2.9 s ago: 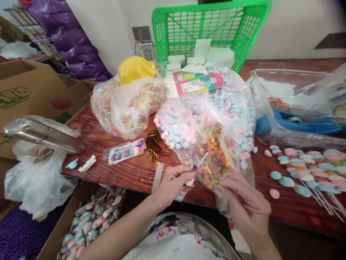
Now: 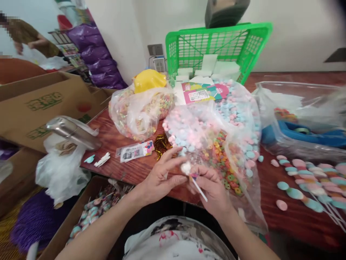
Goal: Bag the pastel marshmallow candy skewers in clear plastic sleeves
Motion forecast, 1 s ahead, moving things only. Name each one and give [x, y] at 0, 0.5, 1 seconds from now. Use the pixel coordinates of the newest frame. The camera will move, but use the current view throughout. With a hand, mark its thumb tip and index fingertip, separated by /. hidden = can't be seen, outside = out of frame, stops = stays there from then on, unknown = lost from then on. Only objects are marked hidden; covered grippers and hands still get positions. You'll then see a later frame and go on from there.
right hand: [192, 175]/[192, 180] [232, 191]/[226, 189] [311, 186]/[311, 192]

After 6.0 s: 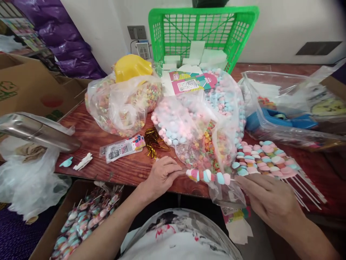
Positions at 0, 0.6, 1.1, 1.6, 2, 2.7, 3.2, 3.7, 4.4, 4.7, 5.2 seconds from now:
pastel marshmallow skewer: [210, 176] [200, 180] [199, 186] [203, 196] [203, 193] [193, 183] [191, 182] [191, 184] [157, 197] [144, 203] [127, 191]
clear printed plastic sleeve: [187, 174] [189, 180] [190, 190] [198, 196] [203, 194] [193, 185] [190, 184] [191, 185] [156, 199] [143, 204] [126, 192]
left hand: [183, 171]/[185, 172] [201, 190]/[192, 183] [202, 217]/[194, 199] [214, 224]/[204, 204] [218, 216]/[215, 203] [204, 162]/[206, 161] [195, 168]/[197, 179] [195, 167]/[197, 176] [176, 184]/[172, 192] [163, 187]/[160, 195] [138, 173]/[140, 180]
right hand: [249, 185]/[235, 180] [234, 190]/[219, 183] [229, 182]/[222, 180] [233, 201]/[223, 199] [216, 196]/[212, 195] [209, 175]/[202, 160] [202, 169]/[197, 170] [198, 161]/[193, 161] [180, 175]/[181, 185] [167, 182]/[165, 187] [161, 157]/[162, 160]

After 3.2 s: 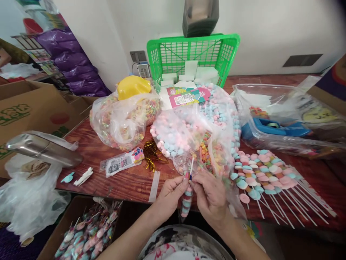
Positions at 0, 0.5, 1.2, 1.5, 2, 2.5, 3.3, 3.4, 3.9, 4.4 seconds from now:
pastel marshmallow skewer: [187, 196] [187, 198] [154, 214] [141, 220] [125, 207] [135, 199] [141, 202] stops
clear printed plastic sleeve: [187, 198] [187, 200] [153, 215] [140, 221] [124, 209] [134, 201] [141, 204] stops
gold twist tie: hidden hidden hidden hidden hidden hidden [176, 175] [175, 174] [173, 183] hidden
left hand: [190, 181]/[193, 193] [190, 180]/[194, 190] [173, 199]/[170, 208] [161, 202]/[157, 210] [136, 188]/[138, 196] [143, 180]/[146, 185] [150, 182]/[153, 190] stops
right hand: [198, 182]/[193, 183] [193, 174]/[187, 174] [178, 189]/[179, 199] [164, 196]/[163, 202] [160, 170]/[161, 173] [163, 174]/[164, 175] [186, 181]/[181, 186] [184, 181]/[180, 188] [182, 190]/[174, 194] [180, 197]/[176, 203]

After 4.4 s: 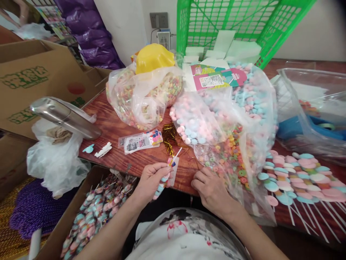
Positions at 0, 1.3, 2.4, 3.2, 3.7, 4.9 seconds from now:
pastel marshmallow skewer: [162, 185] hidden [196, 204] [216, 197] [112, 222] hidden
clear printed plastic sleeve: [161, 186] hidden [196, 204] [215, 199] [112, 222] hidden
left hand: [172, 167]/[173, 172] [218, 183]/[211, 195] [246, 254]/[223, 231] [232, 153]/[238, 162] [124, 210]/[127, 202] [146, 137]/[145, 139]
right hand: [199, 184]/[195, 189] [214, 186]/[214, 189] [233, 236]/[222, 232] [221, 169]/[223, 178] [233, 175]/[225, 170] [287, 198]/[292, 201]

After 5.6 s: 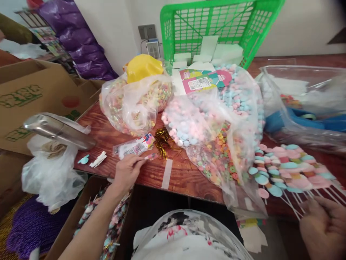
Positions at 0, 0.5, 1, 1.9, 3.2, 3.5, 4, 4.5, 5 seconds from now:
pastel marshmallow skewer: hidden [210, 180] [224, 183] [224, 192] [200, 183] [197, 177] [203, 170] [206, 177] [200, 176]
clear printed plastic sleeve: [141, 160] [179, 175] [185, 181] [185, 181] [187, 179] [191, 177] [202, 171] [206, 177] [200, 176]
left hand: [145, 160]/[147, 162] [182, 177]/[182, 179] [183, 183]/[184, 181] [184, 180]/[183, 184] [188, 188]/[189, 171] [203, 192]/[197, 179] [212, 189]/[210, 167] [215, 189]/[213, 178] [203, 165]/[206, 165]

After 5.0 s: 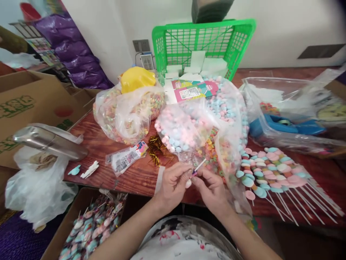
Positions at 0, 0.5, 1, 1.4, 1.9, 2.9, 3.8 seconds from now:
pastel marshmallow skewer: [188, 182] [191, 181] [178, 215] [169, 215] [168, 211] [166, 202] [190, 194]
clear printed plastic sleeve: [188, 182] [191, 181] [176, 216] [168, 217] [167, 212] [165, 204] [189, 196]
left hand: [190, 171]/[194, 170] [194, 172]/[197, 176] [198, 205]/[188, 216] [188, 204]/[184, 212] [166, 195]/[168, 204] [177, 185]/[180, 188] [201, 182]/[202, 186]
right hand: [198, 173]/[196, 173] [201, 173]/[193, 170] [199, 199]/[199, 203] [192, 204]/[183, 196] [174, 186]/[176, 193] [184, 188]/[185, 191] [219, 190]/[216, 190]

